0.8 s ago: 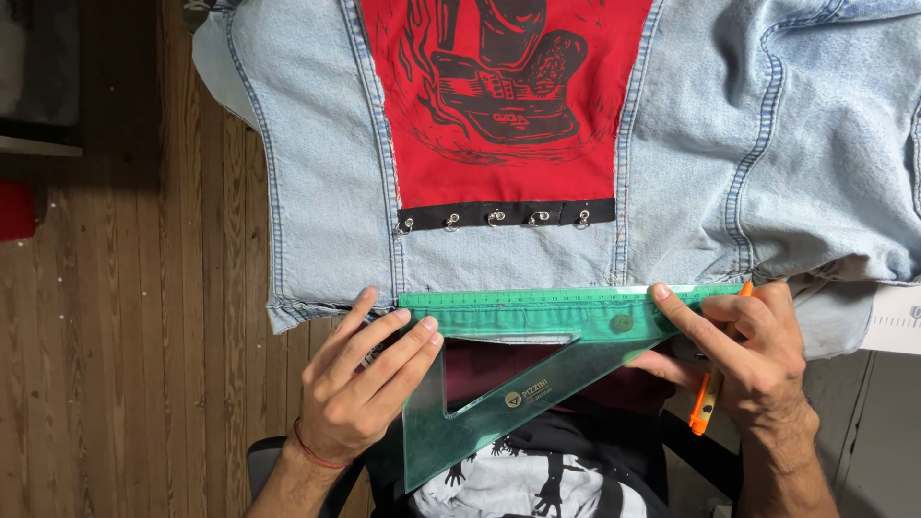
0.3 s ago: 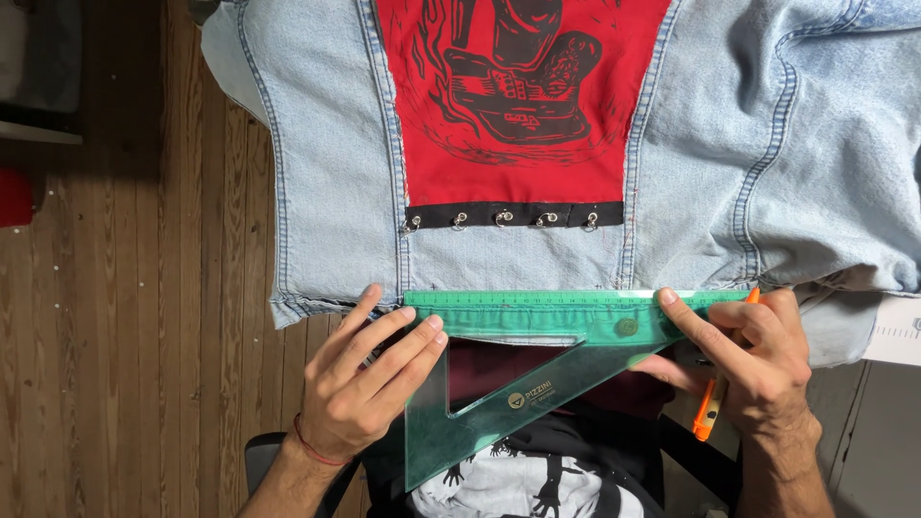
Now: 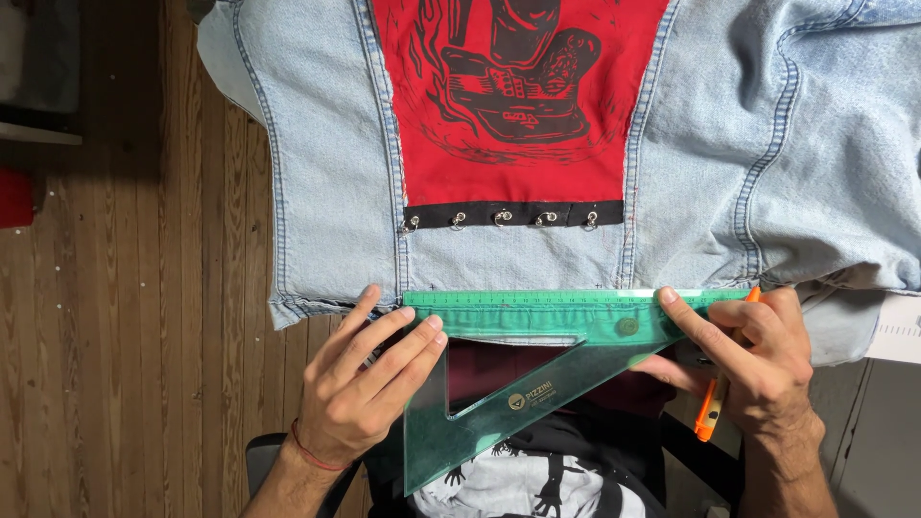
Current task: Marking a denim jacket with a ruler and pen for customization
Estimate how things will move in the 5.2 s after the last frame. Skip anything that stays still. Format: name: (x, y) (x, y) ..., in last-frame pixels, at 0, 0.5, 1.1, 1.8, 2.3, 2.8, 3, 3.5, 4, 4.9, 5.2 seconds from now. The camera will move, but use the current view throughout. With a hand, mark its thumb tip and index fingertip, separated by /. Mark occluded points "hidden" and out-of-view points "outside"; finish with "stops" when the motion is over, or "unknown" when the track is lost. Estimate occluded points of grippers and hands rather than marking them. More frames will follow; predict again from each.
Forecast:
green transparent set square ruler: (563, 371) (562, 371) (562, 369) (563, 372) (589, 370) stops
orange and tan pen: (724, 368) (726, 368) (725, 366) (727, 369) (729, 401) (741, 390) (738, 391) (737, 396) (741, 394) (840, 382) (686, 325)
left hand: (426, 340)/(443, 337) (428, 338)/(441, 334) (421, 344)/(441, 334) (431, 343)/(438, 340) (460, 343)/(466, 341) stops
right hand: (640, 358)/(673, 299) (643, 355)/(675, 293) (638, 356)/(677, 291) (660, 339)/(685, 295) (692, 324)/(690, 333) (688, 320)/(687, 328) (671, 333)/(683, 324) (667, 340)/(681, 330) (673, 342)/(683, 329) (899, 418)/(767, 334) (583, 314)/(604, 307)

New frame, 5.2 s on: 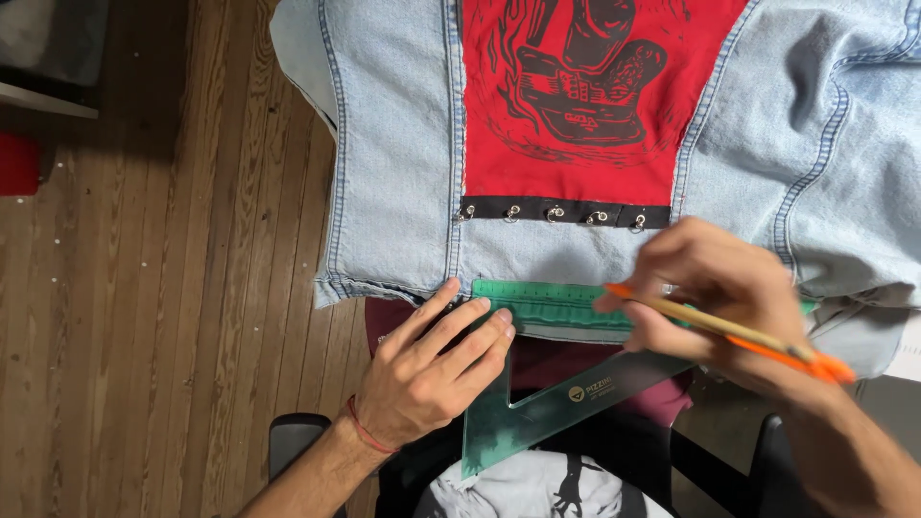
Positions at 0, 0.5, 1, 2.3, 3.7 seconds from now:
green transparent set square ruler: (622, 373) (604, 367) (605, 371) (611, 374) (614, 380)
orange and tan pen: (727, 331) (660, 301) (659, 299) (661, 301) (767, 367)
right hand: (624, 316)/(645, 311) (571, 293)/(599, 297) (570, 291)/(598, 295) (576, 289)/(606, 295) (726, 273)/(701, 278)

